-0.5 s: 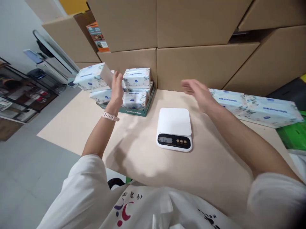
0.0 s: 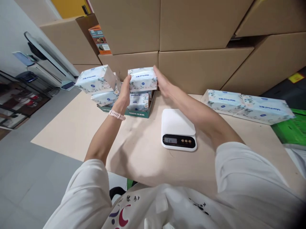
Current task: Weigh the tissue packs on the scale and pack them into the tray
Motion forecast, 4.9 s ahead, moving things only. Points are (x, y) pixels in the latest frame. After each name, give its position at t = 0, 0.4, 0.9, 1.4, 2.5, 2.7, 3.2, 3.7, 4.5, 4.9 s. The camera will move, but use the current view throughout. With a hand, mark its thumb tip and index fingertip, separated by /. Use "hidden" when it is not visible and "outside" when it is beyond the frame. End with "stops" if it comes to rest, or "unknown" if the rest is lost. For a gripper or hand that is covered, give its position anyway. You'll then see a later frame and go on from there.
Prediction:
floral Manhua tissue pack: (161, 98) (180, 114) (181, 114) (181, 114) (180, 109) (182, 108) (180, 113) stops

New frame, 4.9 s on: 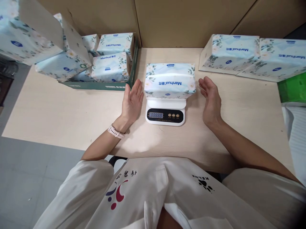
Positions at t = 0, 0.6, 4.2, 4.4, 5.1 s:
floral Manhua tissue pack: (170, 81) (170, 81) (185, 42) (182, 42) (171, 38)
left hand: (126, 81)/(142, 76) (128, 85)/(144, 79) (130, 44)/(143, 17) (133, 49)/(135, 17) (131, 54)/(132, 19)

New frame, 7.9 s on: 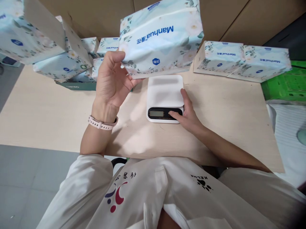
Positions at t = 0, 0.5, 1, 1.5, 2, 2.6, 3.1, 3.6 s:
floral Manhua tissue pack: hidden hidden hidden hidden hidden (175, 65) (174, 75) (290, 113)
left hand: (126, 50)/(128, 32) (128, 54)/(125, 26) (124, 54)/(117, 22) (124, 55)/(127, 34) (128, 58)/(121, 30) (146, 61)/(156, 52) (149, 64)/(159, 59) (131, 57)/(139, 61)
right hand: (170, 113)/(180, 88) (182, 103)/(198, 79) (213, 90)/(220, 67) (222, 83)/(211, 73) (223, 83)/(209, 74) (203, 77)/(181, 64) (198, 82)/(185, 69) (215, 83)/(205, 71)

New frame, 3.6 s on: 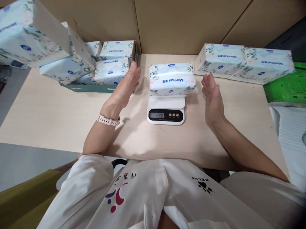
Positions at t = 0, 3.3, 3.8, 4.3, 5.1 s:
floral Manhua tissue pack: (33, 34) (33, 34) (28, 34) (177, 73) (173, 69)
left hand: (133, 60)/(141, 63) outside outside/(0, 14) (149, 71)/(165, 62) (143, 69)/(151, 59)
right hand: (216, 85)/(206, 73) (238, 54)/(226, 22) outside (216, 94)/(206, 59) (208, 85)/(197, 56)

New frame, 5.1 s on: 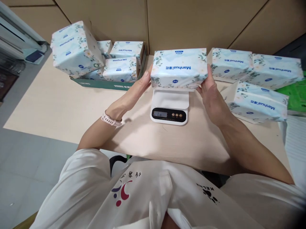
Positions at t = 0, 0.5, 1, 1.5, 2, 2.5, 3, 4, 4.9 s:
floral Manhua tissue pack: (257, 103) (257, 103) (257, 103) (257, 103) (257, 103) (257, 103) (257, 103) hidden (255, 97)
floral Manhua tissue pack: (179, 69) (176, 80) (175, 83) (176, 84) (176, 84) (176, 84) (176, 84) (277, 97) hidden
right hand: (214, 85)/(204, 57) (207, 91)/(193, 68) (204, 95)/(193, 76) (208, 101)/(206, 84) (209, 102)/(206, 84) (208, 101)/(203, 85) (205, 92)/(196, 79) (297, 126)/outside (242, 112)/(255, 86)

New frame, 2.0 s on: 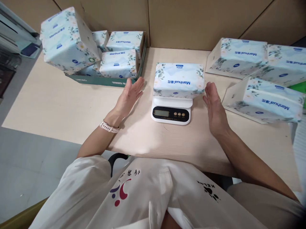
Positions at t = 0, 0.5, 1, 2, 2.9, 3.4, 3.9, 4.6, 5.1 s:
floral Manhua tissue pack: (268, 101) (268, 101) (268, 101) hidden (268, 95) outside outside stops
floral Manhua tissue pack: (179, 80) (179, 80) (178, 80) (303, 99) hidden hidden (274, 28) stops
floral Manhua tissue pack: (119, 64) (119, 64) (119, 64) (119, 64) (119, 64) (119, 64) (119, 64) (115, 61) (171, 54)
left hand: (129, 75)/(145, 74) (129, 75)/(144, 73) (133, 76)/(149, 73) (239, 112)/(231, 75) unknown
right hand: (215, 101)/(212, 81) (214, 100)/(208, 82) (212, 90)/(202, 75) outside (250, 111)/(266, 81) outside (204, 39)/(196, 30) (119, 52)/(124, 50) (189, 53)/(189, 32)

